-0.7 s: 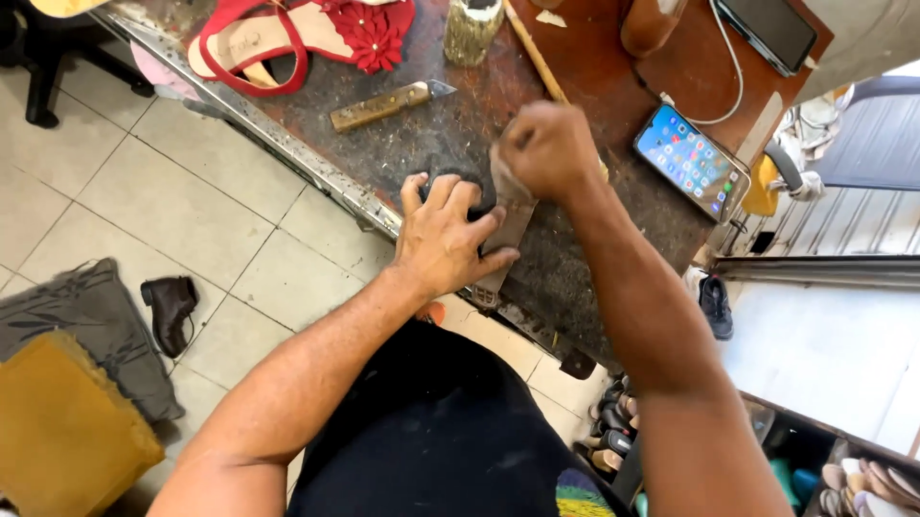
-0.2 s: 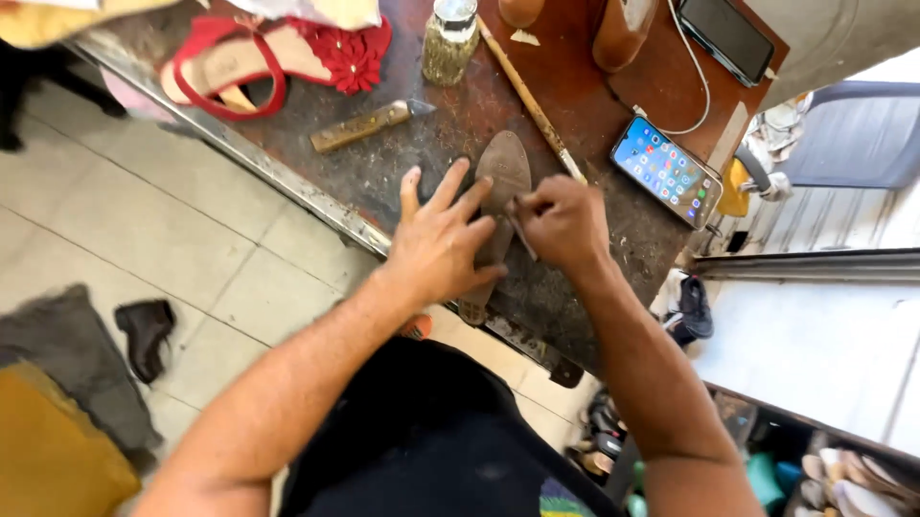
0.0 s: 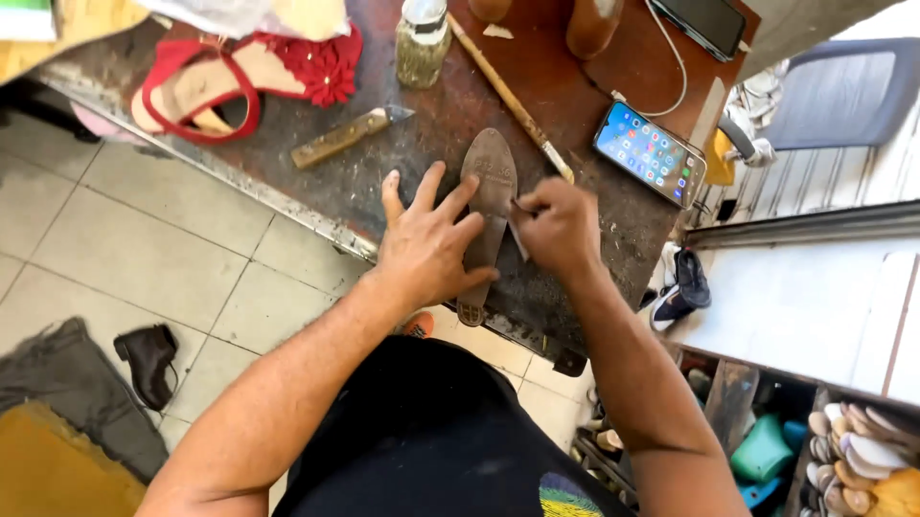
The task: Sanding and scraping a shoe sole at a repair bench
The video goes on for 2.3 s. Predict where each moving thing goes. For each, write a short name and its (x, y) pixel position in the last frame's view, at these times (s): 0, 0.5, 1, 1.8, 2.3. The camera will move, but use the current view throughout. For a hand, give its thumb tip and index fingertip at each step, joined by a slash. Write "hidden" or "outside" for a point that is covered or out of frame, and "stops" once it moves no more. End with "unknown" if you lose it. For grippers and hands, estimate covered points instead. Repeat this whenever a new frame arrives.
folded piece of sandpaper: (519, 231) (513, 197) (504, 239) (503, 284) (496, 338)
left hand: (491, 272)/(471, 230) (475, 284)/(464, 233) (464, 291)/(470, 209) (467, 302)/(474, 201) (464, 304)/(475, 203)
right hand: (508, 207)/(524, 210) (510, 172)/(523, 175) (505, 213)/(511, 225) (499, 252)/(516, 274) (486, 316)/(495, 327)

